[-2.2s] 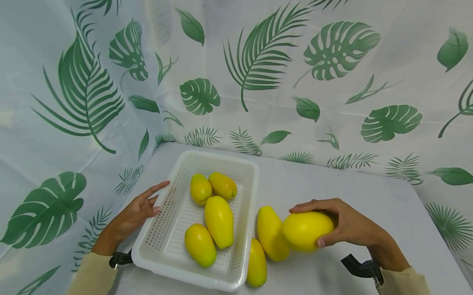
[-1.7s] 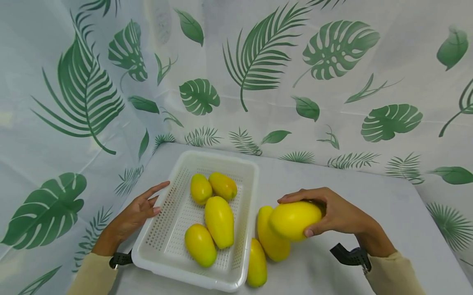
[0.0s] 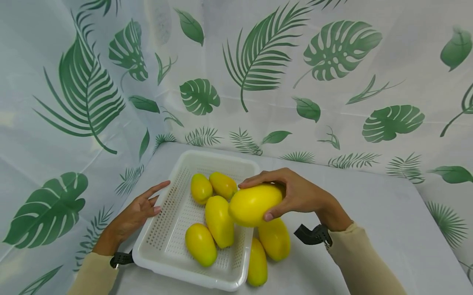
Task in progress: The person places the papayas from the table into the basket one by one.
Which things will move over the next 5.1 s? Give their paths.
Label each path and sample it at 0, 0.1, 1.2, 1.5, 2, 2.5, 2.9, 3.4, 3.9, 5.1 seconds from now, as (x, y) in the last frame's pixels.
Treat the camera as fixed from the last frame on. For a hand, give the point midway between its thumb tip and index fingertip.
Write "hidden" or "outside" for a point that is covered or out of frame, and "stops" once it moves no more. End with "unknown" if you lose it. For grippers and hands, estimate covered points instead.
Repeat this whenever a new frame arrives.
large yellow papaya: (256, 205) (253, 205) (234, 204) (230, 205) (220, 206) (212, 207) (205, 209) (200, 212) (195, 216) (220, 243)
right hand: (260, 201) (258, 201) (239, 202) (234, 202) (225, 203) (217, 205) (210, 206) (205, 210) (200, 215) (197, 207)

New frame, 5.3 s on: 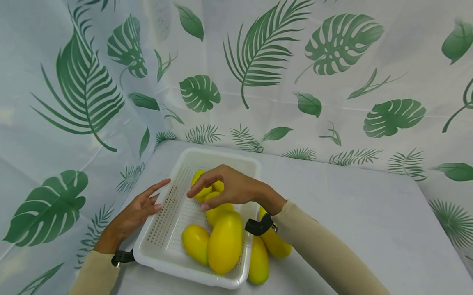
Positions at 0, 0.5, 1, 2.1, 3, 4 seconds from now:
right hand: (205, 201) (230, 195) (248, 192) (262, 192) (273, 198) (270, 210)

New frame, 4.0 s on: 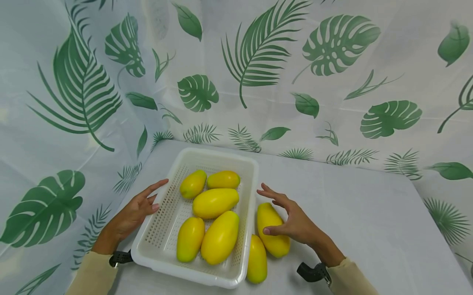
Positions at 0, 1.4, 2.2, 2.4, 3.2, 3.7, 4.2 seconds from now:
large yellow papaya: (273, 230) (272, 233) (276, 230) (277, 228) (281, 214) (277, 207) (273, 202)
right hand: (268, 210) (266, 222) (272, 218) (273, 216) (278, 202) (274, 195) (269, 191)

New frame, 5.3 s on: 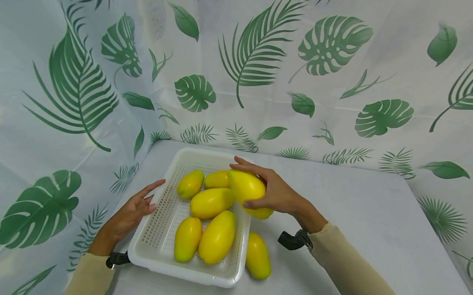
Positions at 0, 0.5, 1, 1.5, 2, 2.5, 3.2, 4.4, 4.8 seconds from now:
large yellow papaya: (251, 194) (239, 194) (228, 195) (220, 198) (211, 201) (203, 202) (194, 207) (177, 201) (177, 201)
right hand: (245, 185) (232, 186) (222, 188) (212, 192) (203, 196) (195, 198) (186, 203) (200, 188) (210, 184)

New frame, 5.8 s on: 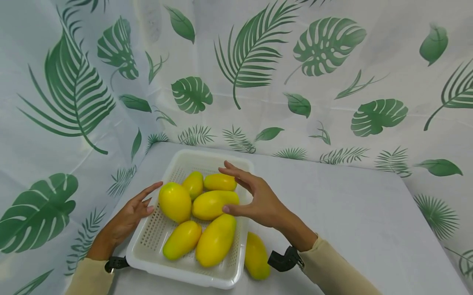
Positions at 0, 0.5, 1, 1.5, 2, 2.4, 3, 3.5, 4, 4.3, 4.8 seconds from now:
right hand: (229, 189) (243, 196) (255, 200) (261, 205) (262, 212) (263, 219) (262, 232) (259, 242) (257, 247) stops

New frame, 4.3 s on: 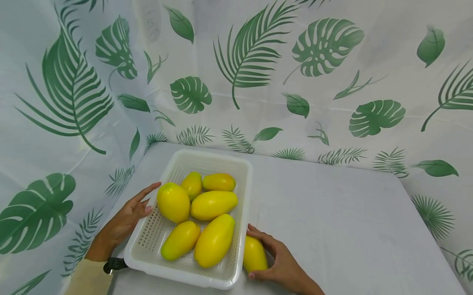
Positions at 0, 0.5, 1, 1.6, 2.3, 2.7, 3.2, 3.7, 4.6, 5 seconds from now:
small yellow papaya: (255, 256) (256, 256) (260, 248) (269, 229) (265, 206) (259, 199) (250, 192) (244, 187) (233, 181) (228, 178)
right hand: (255, 249) (254, 248) (261, 241) (271, 223) (268, 202) (262, 195) (254, 187) (248, 183) (238, 176) (232, 173)

